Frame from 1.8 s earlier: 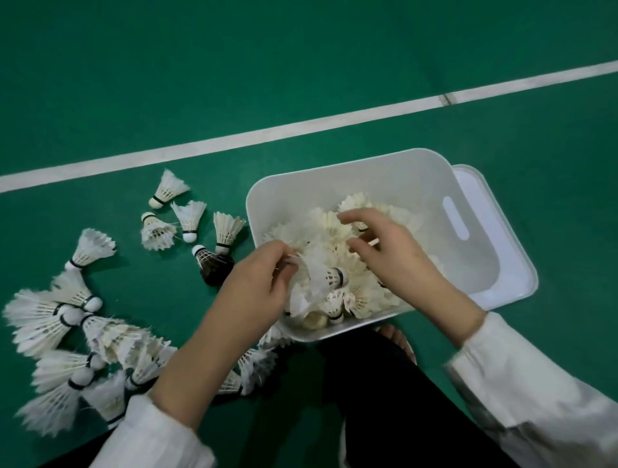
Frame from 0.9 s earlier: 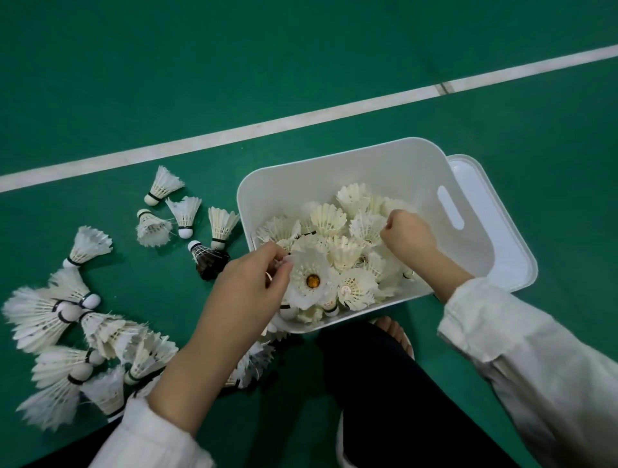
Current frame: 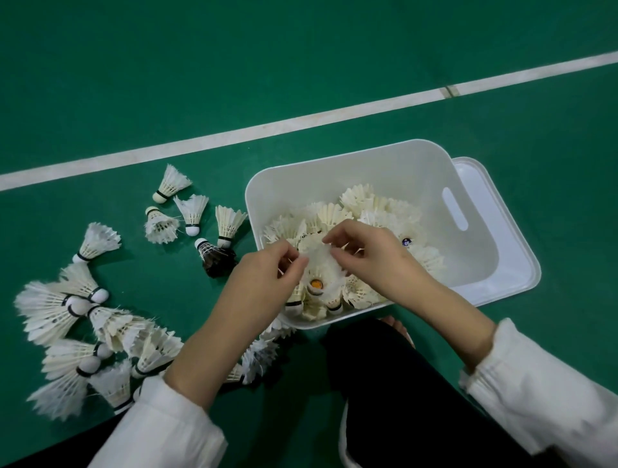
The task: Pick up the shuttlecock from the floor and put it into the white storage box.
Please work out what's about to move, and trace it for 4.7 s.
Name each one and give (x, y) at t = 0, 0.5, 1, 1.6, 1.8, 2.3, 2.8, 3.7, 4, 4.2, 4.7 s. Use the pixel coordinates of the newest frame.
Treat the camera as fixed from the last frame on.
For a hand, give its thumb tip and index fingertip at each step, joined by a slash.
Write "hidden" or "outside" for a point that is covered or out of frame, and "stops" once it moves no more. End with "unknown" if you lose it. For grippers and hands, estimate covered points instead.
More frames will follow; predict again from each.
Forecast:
white shuttlecock with orange center: (318, 273) (309, 299) stops
white shuttlecock: (156, 351) (156, 351) (156, 351) (156, 351) (156, 351) (152, 347) (188, 298) (189, 294) (170, 261) (190, 211) (329, 230)
white shuttlecock: (135, 335) (135, 335) (135, 335) (135, 335) (135, 335) (143, 329) (145, 315) (116, 274) (75, 229) (96, 166) (271, 135)
cream shuttlecock: (118, 328) (118, 328) (118, 328) (118, 328) (118, 328) (118, 328) (118, 328) (128, 317) (116, 265) (125, 213) (305, 176)
left hand: (308, 254)/(303, 265) (283, 253)/(282, 264) (256, 243)/(254, 251) (75, 254)/(80, 259) (86, 308)/(96, 306) (133, 333)/(128, 317) (122, 332)/(143, 314) (114, 307)/(115, 300) (93, 242)/(88, 252) (99, 181)/(96, 197) (284, 152)/(276, 171)
right hand: (331, 247)/(321, 241) (323, 279)/(308, 271) (302, 233)/(296, 231) (188, 271)/(191, 268) (187, 302)/(192, 295) (152, 339)/(154, 344) (177, 301)/(183, 306) (182, 298)/(187, 302) (155, 267)/(166, 270) (175, 220)/(185, 220) (334, 238)/(332, 239)

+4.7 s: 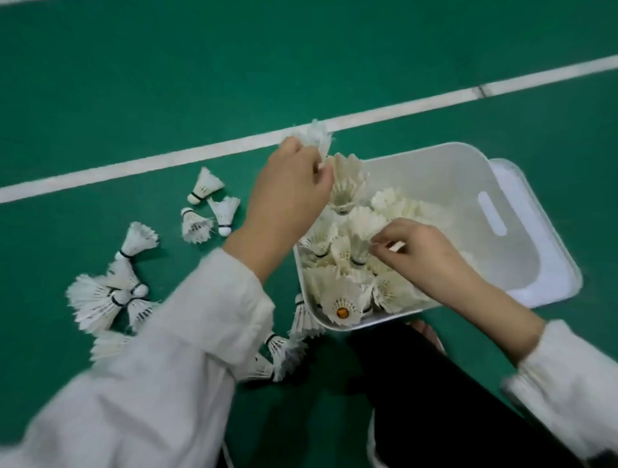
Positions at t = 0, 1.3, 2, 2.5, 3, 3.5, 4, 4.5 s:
white shuttlecock: (363, 234) (343, 247) hidden hidden hidden hidden hidden hidden
white shuttlecock: (312, 141) (321, 225) (324, 230) (310, 243) hidden hidden hidden hidden
white shuttlecock: (198, 381) (198, 381) (198, 381) (198, 381) (198, 381) (200, 368) (201, 355) (121, 271)
white shuttlecock with yellow center: (237, 353) (237, 353) (237, 353) (237, 353) (237, 353) (233, 355) (208, 313) (221, 315)
left hand: (326, 158)/(316, 176) (328, 226)/(322, 226) (326, 218)/(323, 217) (271, 267)/(264, 266) (166, 253)/(169, 253) (201, 383)/(205, 367) (190, 369)/(194, 353) (117, 307)/(122, 296)
right hand: (370, 243)/(367, 243) (340, 247)/(342, 247) (334, 231)/(336, 229) (316, 250)/(318, 255) (210, 263)/(210, 262) (225, 358)/(221, 342) (206, 324)/(210, 325) (219, 325)/(220, 321)

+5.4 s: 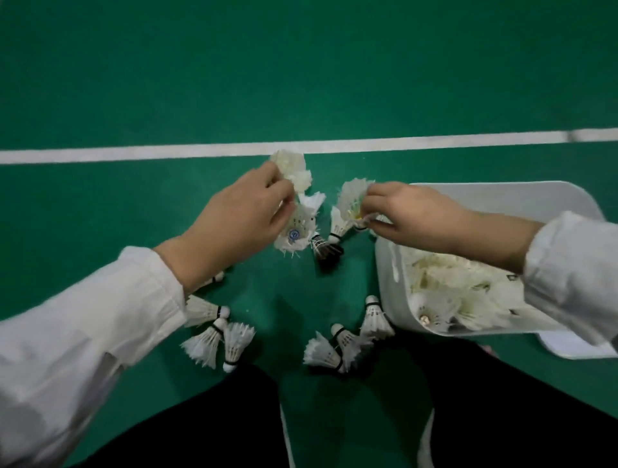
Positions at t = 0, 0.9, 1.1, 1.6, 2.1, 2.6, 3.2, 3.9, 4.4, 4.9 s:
white shuttlecock with blue center: (295, 230) (480, 274) (473, 276) (465, 262) (469, 260) hidden hidden hidden hidden hidden
white shuttlecock: (291, 170) (486, 219) (474, 226) (463, 224) (467, 241) (481, 243) (447, 247) hidden hidden hidden
white shuttlecock with yellow center: (356, 202) (480, 302) (485, 304) (492, 305) stops
white shuttlecock: (323, 353) (323, 353) (323, 353) (323, 353) (323, 353) (323, 353) (323, 353) (314, 357) (296, 308) (284, 303)
white shuttlecock: (237, 344) (237, 344) (237, 344) (237, 344) (237, 344) (237, 344) (237, 344) (241, 344) (246, 322) (165, 300)
left hand: (296, 202)/(288, 201) (495, 246)/(485, 247) (490, 251)/(478, 252) (483, 237)/(468, 240) (467, 238)/(463, 236) (481, 239)/(479, 232) (371, 203)/(362, 205) (246, 331)/(244, 318) (243, 314)/(243, 301) (201, 317)/(180, 316)
right hand: (365, 216)/(363, 215) (488, 315)/(481, 310) (495, 305)/(482, 286) (483, 276)/(478, 272) (473, 272)/(471, 272) (473, 246)/(474, 246) (463, 244)/(452, 235) (311, 357)/(304, 343) (293, 316)/(295, 314) (284, 309)/(286, 310)

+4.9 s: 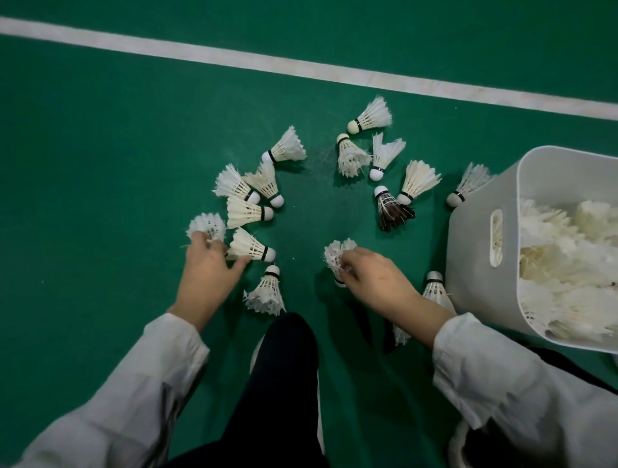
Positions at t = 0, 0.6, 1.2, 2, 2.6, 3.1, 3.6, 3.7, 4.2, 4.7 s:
white shuttlecock: (340, 260) (357, 224) outside (594, 322) (598, 318) stops
white shuttlecock: (207, 229) (250, 177) outside outside outside outside outside outside outside hidden
cream shuttlecock: (249, 247) (295, 215) (612, 223) (610, 242) outside (613, 250) hidden hidden hidden hidden
left hand: (246, 255)/(223, 250) (278, 223)/(266, 219) outside outside/(616, 219) outside outside outside outside outside (478, 218)/(472, 220)
right hand: (343, 267)/(343, 268) (360, 235)/(361, 236) outside (596, 339)/(573, 306) (611, 276)/outside (601, 263)/(608, 271) outside outside (610, 213)/(604, 215) (592, 201)/(572, 201)

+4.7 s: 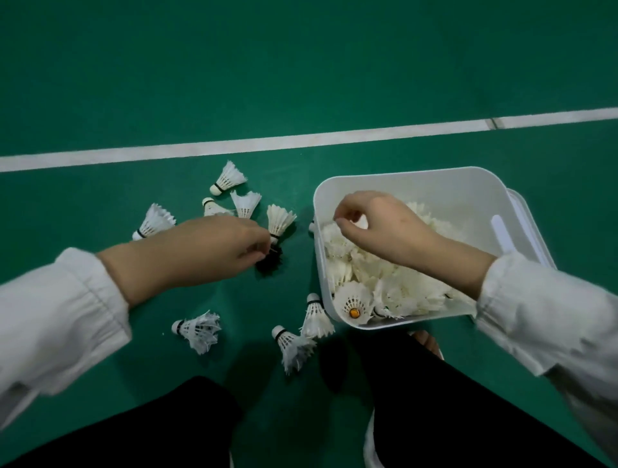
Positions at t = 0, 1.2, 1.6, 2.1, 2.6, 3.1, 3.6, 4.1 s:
white shuttlecock: (198, 331) (147, 319) (134, 329) (123, 293) (322, 208) (373, 239) (393, 267) (418, 264)
white shuttlecock: (293, 348) (227, 297) (235, 280) (219, 219) (408, 216) (418, 232) (424, 234) (431, 236)
cream shuttlecock: (123, 295) (123, 295) (122, 294) (152, 252) (372, 178) (393, 206) (412, 233) (492, 239)
left hand: (267, 251)/(269, 253) (145, 295)/(140, 298) (119, 305)/(117, 306) (130, 260)/(131, 267) (362, 168)/(348, 170) (391, 204)/(378, 208) (415, 232)/(403, 232) (419, 255)/(412, 253)
right hand: (339, 216)/(335, 218) (235, 293)/(229, 278) (239, 298)/(232, 279) (222, 226)/(228, 226) (417, 222)/(418, 225) (416, 242)/(414, 248) (413, 239)/(418, 226) (498, 241)/(493, 245)

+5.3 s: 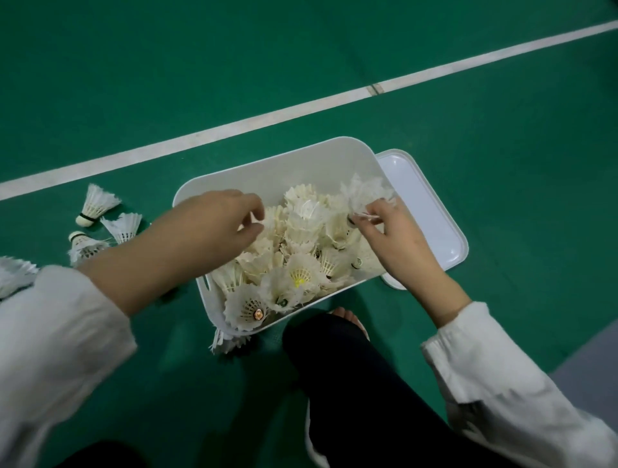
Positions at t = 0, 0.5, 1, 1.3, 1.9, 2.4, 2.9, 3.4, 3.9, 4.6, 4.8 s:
black shuttlecock: (153, 277) (153, 277) (153, 277) (143, 276) (120, 309) (72, 350) (56, 362) (75, 238) (372, 232) (333, 254) (333, 260)
white shuttlecock: (365, 198) (341, 227) hidden hidden hidden hidden hidden hidden hidden hidden hidden
cream shuttlecock: outside outside outside outside (29, 339) outside outside outside (266, 242) (298, 245) (295, 245)
white shuttlecock: outside outside outside outside outside outside outside (6, 236) (289, 203) (309, 210) (307, 210)
left hand: (268, 218)/(269, 212) (173, 251)/(176, 245) (23, 341)/(29, 338) outside (2, 332)/outside outside outside outside (260, 217)/(254, 216) (302, 221)/(287, 225) (300, 221)/(285, 226)
right hand: (353, 212)/(358, 216) (330, 226)/(326, 209) (132, 297)/(126, 291) (154, 291)/(147, 267) (128, 300)/(123, 293) (77, 337)/(57, 317) (60, 365)/(61, 358) (70, 260)/(83, 255) (370, 246)/(372, 243) (340, 259)/(356, 273) (339, 275)/(357, 283)

